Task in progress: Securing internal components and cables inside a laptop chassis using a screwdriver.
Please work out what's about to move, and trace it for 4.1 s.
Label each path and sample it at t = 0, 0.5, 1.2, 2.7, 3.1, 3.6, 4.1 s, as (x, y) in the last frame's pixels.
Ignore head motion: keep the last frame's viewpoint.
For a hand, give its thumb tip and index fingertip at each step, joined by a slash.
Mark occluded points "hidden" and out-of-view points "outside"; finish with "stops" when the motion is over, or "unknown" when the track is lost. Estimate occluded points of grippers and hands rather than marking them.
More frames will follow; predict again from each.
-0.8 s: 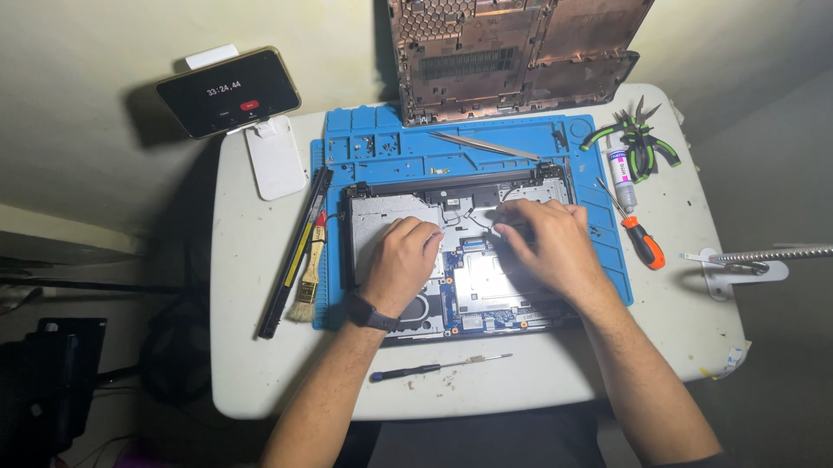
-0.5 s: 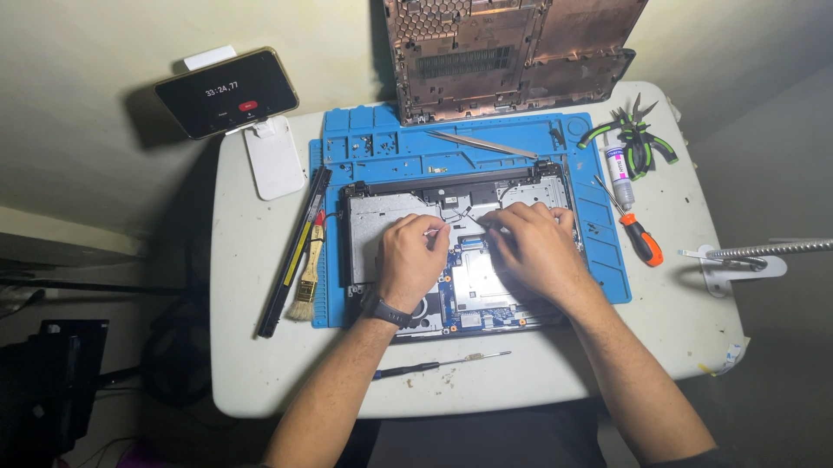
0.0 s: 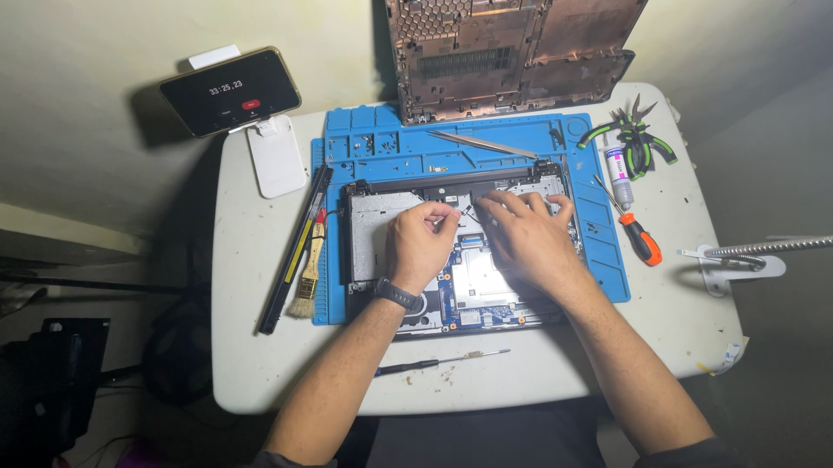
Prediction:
thin laptop antenna cable: (469, 213) (472, 206) (457, 216) (459, 238) stops
left hand: (454, 217)/(455, 217) (465, 204)/(465, 203) (441, 234)/(445, 232) (451, 246)/(458, 244) (447, 244)/(454, 241) stops
right hand: (494, 231)/(482, 208) (494, 233)/(477, 205) (496, 233)/(475, 216) (475, 234)/(468, 234) (466, 229)/(458, 228) (465, 222)/(461, 229) (463, 223)/(459, 230)

